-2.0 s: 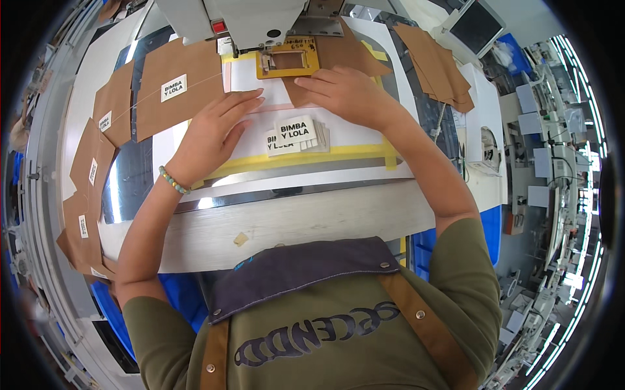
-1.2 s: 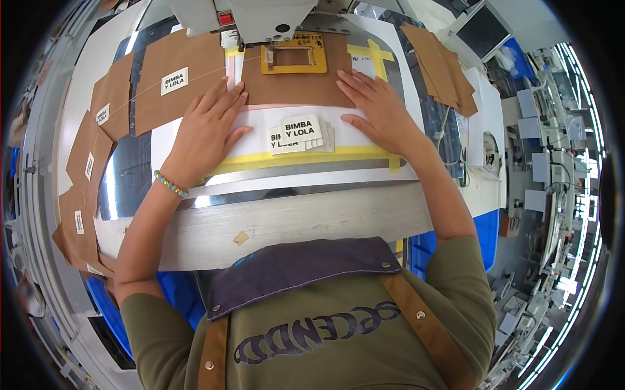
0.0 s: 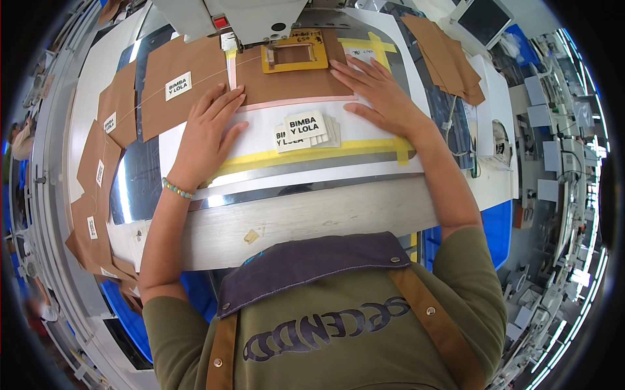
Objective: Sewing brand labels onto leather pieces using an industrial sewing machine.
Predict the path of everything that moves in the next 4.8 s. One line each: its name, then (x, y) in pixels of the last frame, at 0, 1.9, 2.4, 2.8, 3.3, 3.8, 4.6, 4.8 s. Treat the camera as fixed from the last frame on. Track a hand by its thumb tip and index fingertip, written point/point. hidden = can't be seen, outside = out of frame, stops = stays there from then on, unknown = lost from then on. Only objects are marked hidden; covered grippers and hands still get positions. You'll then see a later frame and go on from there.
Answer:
white brand label: (305, 125) (305, 125) (302, 122) (290, 62) (292, 59) (288, 59) (288, 58) (287, 54)
left hand: (240, 124)/(241, 95) (241, 130)/(246, 102) (235, 129)/(239, 94) (259, 116)/(274, 78) (272, 103)/(280, 66) (269, 99)/(276, 69) (254, 99)/(261, 71) (248, 97)/(255, 68)
right hand: (347, 106)/(333, 71) (350, 122)/(341, 95) (316, 137)/(306, 117) (301, 71)/(298, 61) (313, 87)/(311, 67) (295, 82)/(291, 70) (292, 80)/(286, 69) (289, 75)/(282, 62)

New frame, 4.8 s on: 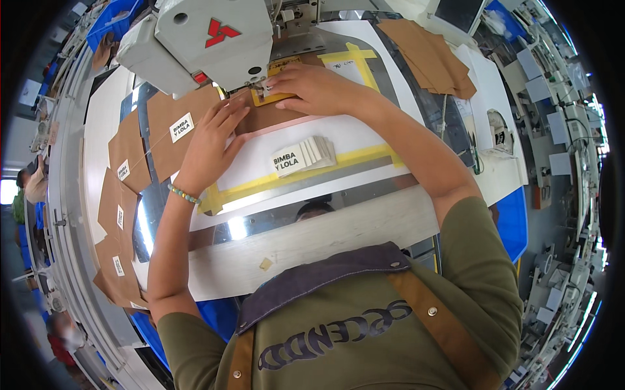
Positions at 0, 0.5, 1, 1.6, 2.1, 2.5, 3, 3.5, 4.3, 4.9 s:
brown leather piece: (278, 105) (282, 95) (281, 100) (274, 111) (276, 109) (271, 98) (266, 102) (285, 102) (174, 141) (188, 133)
white brand label: (273, 88) (276, 81) (268, 85) (264, 94) (265, 95) (260, 92) (254, 88) (281, 91) (179, 138) (193, 132)
labelled brown leather piece: (181, 127) (181, 127) (181, 127) (181, 127) (181, 127) (181, 127) (181, 127) (181, 127) (117, 168) (137, 210)
labelled brown leather piece: (128, 158) (128, 158) (128, 158) (128, 158) (128, 158) (128, 158) (128, 158) (128, 158) (103, 222) (119, 280)
labelled brown leather piece: (118, 214) (118, 214) (118, 214) (118, 214) (118, 214) (118, 214) (118, 214) (118, 214) (116, 273) (152, 317)
labelled brown leather piece: (116, 268) (116, 268) (116, 268) (116, 268) (116, 268) (116, 268) (116, 268) (116, 268) (124, 305) hidden
left hand: (245, 136)/(246, 108) (242, 134)/(245, 106) (252, 128)/(251, 99) (265, 121)/(265, 101) (265, 120)/(268, 99) (259, 113)/(257, 90) (225, 131)/(222, 103) (240, 125)/(247, 116) (134, 172)/(129, 165) (133, 245)/(134, 260)
right hand: (279, 108)/(271, 96) (301, 93)/(293, 71) (339, 65)/(335, 47) (348, 63)/(344, 44) (347, 66)/(343, 50) (345, 69)/(342, 55) (310, 111)/(307, 98) (325, 115)/(331, 106) (387, 111)/(378, 95) (388, 106)/(378, 90)

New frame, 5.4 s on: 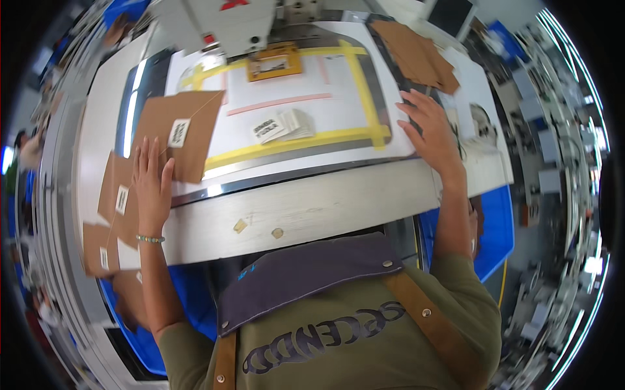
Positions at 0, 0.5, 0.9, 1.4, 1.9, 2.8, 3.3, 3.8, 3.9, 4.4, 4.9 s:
brown leather piece: (179, 134) (161, 105) (173, 101) (167, 107) stops
white brand label: (179, 133) (159, 108) (172, 104) (167, 108) stops
brown leather piece: (415, 54) (415, 54) (415, 54) (413, 55) (407, 46) (287, 91) (278, 84) (272, 82) stops
left hand: (169, 162)/(155, 140) (152, 121)/(148, 103) (165, 122)/(161, 103) (238, 142)/(250, 117) (249, 125)/(263, 101) (226, 108)/(235, 99) (230, 104)/(234, 97) (240, 127)/(242, 98) (240, 126)/(242, 97) (232, 129)/(239, 103) (235, 130)/(241, 104)
right hand: (403, 124)/(401, 107) (438, 175)/(450, 163) (431, 88)/(435, 76) (415, 75)/(418, 77) (402, 44)/(401, 39) (324, 102)/(321, 84) (317, 76)/(318, 52) (319, 101)/(317, 72) (322, 103)/(318, 73) (334, 115)/(323, 89) (336, 116)/(323, 93)

